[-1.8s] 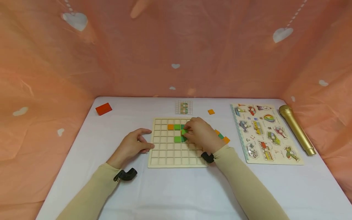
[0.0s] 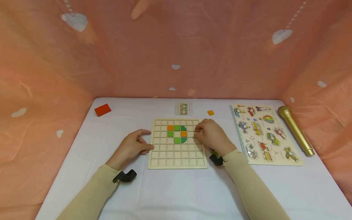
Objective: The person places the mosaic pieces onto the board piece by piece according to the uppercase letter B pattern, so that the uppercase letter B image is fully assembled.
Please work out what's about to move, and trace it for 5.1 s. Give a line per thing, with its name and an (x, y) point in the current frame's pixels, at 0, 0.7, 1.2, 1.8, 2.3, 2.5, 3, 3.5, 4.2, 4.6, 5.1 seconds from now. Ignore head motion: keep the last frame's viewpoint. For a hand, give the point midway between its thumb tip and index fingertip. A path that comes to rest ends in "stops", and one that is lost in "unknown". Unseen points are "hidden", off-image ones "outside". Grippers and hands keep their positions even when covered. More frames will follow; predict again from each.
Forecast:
orange square tile: (216, 133) (215, 133) (215, 133) (209, 134) (186, 133) (176, 137) (170, 140) stops
right hand: (193, 133) (214, 134) (215, 136) (209, 135) (186, 134) (175, 138) (170, 141) (170, 141) (171, 141) (192, 139) (219, 148)

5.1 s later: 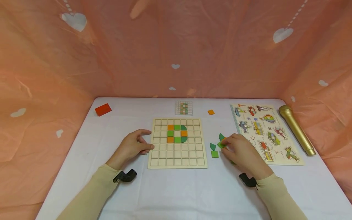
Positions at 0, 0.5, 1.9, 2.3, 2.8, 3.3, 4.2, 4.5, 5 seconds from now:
light green square tile: (234, 160) (234, 160) (189, 145) (170, 145) stops
right hand: (219, 148) (228, 160) (189, 147) (170, 148) (169, 148) (170, 148) (186, 142) (205, 142) (226, 143)

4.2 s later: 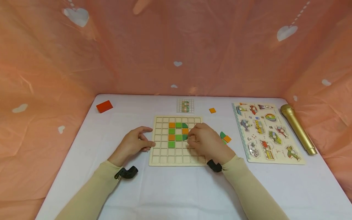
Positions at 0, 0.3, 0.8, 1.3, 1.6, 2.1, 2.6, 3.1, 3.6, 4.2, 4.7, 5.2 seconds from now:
orange square tile: (227, 139) (227, 139) (226, 139) (227, 138) (228, 138) (197, 137) (180, 142) (178, 144) stops
right hand: (187, 140) (206, 140) (227, 142) (226, 140) (227, 139) (197, 138) (179, 143) (178, 146) (177, 145) (179, 145) (178, 145) (196, 134)

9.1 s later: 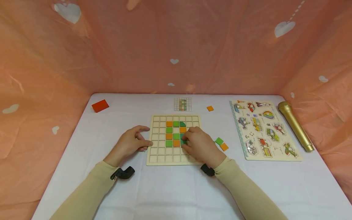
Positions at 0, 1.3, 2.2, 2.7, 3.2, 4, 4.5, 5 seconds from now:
orange square tile: (224, 147) (224, 147) (224, 147) hidden hidden (224, 146) (224, 145) (211, 141)
right hand: (181, 144) (185, 143) (215, 149) (214, 152) (214, 152) (222, 148) (225, 148) (211, 143)

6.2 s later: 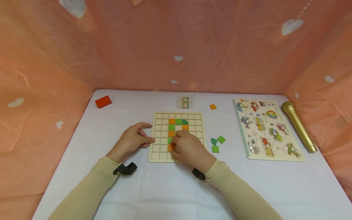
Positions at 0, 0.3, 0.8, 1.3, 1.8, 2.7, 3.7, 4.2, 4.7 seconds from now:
light green square tile: (222, 139) (222, 139) (222, 139) (222, 139) (222, 139) (201, 136) (171, 156) stops
right hand: (171, 149) (172, 149) (179, 145) (215, 140) (221, 142) (201, 138) (172, 156) (172, 155) (188, 135)

